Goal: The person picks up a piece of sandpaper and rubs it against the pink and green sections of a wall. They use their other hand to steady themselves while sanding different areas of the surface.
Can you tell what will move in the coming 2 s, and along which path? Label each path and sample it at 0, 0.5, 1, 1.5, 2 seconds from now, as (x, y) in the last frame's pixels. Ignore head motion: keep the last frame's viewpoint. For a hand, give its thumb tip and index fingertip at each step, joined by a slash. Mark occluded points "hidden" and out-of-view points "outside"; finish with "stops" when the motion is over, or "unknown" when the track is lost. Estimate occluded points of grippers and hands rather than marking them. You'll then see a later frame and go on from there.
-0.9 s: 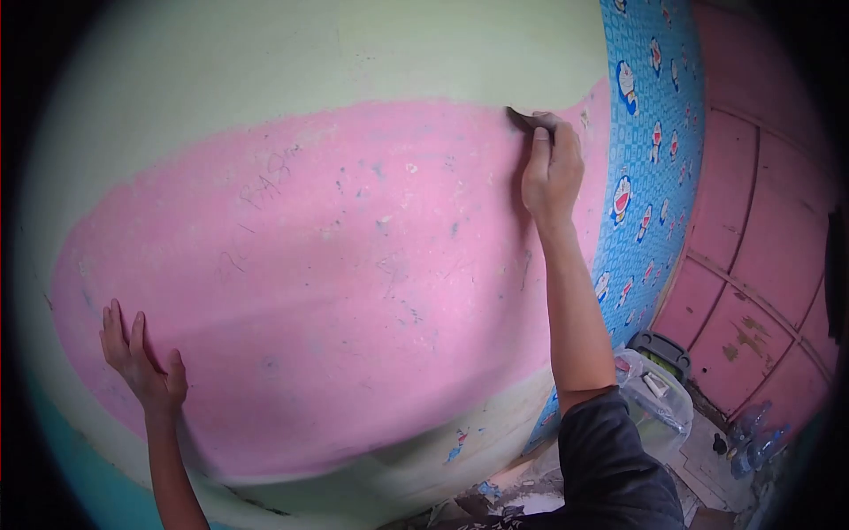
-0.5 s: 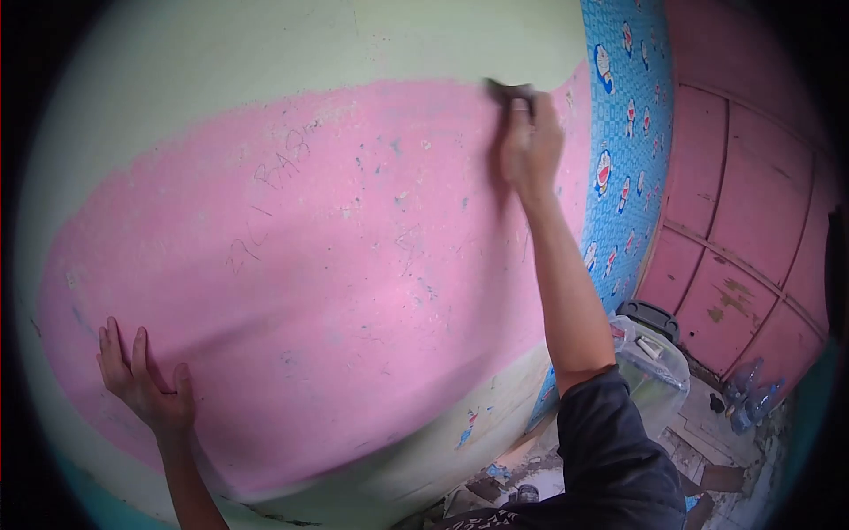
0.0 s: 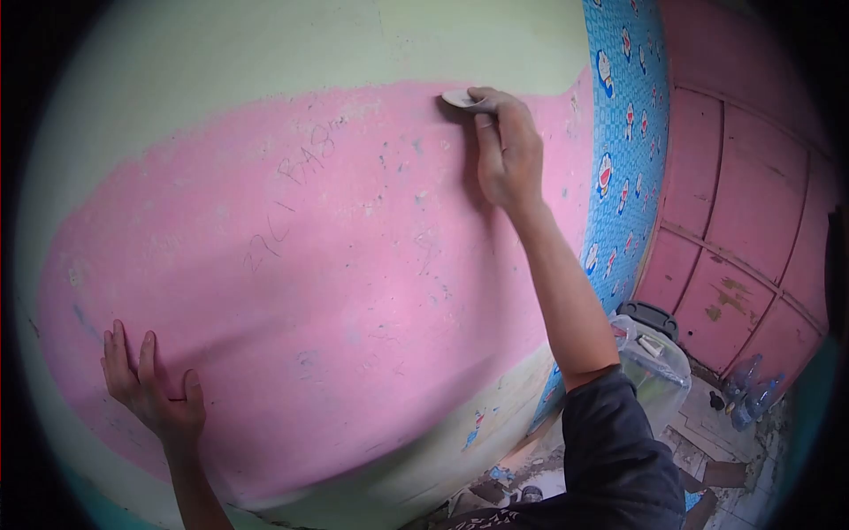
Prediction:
piece of sandpaper: (460, 101) (533, 110) (451, 107) (494, 114) (526, 106)
right hand: (486, 114)/(481, 100) (527, 115)/(521, 104) (471, 121)/(472, 105) (503, 121)/(501, 108) (528, 118)/(523, 107)

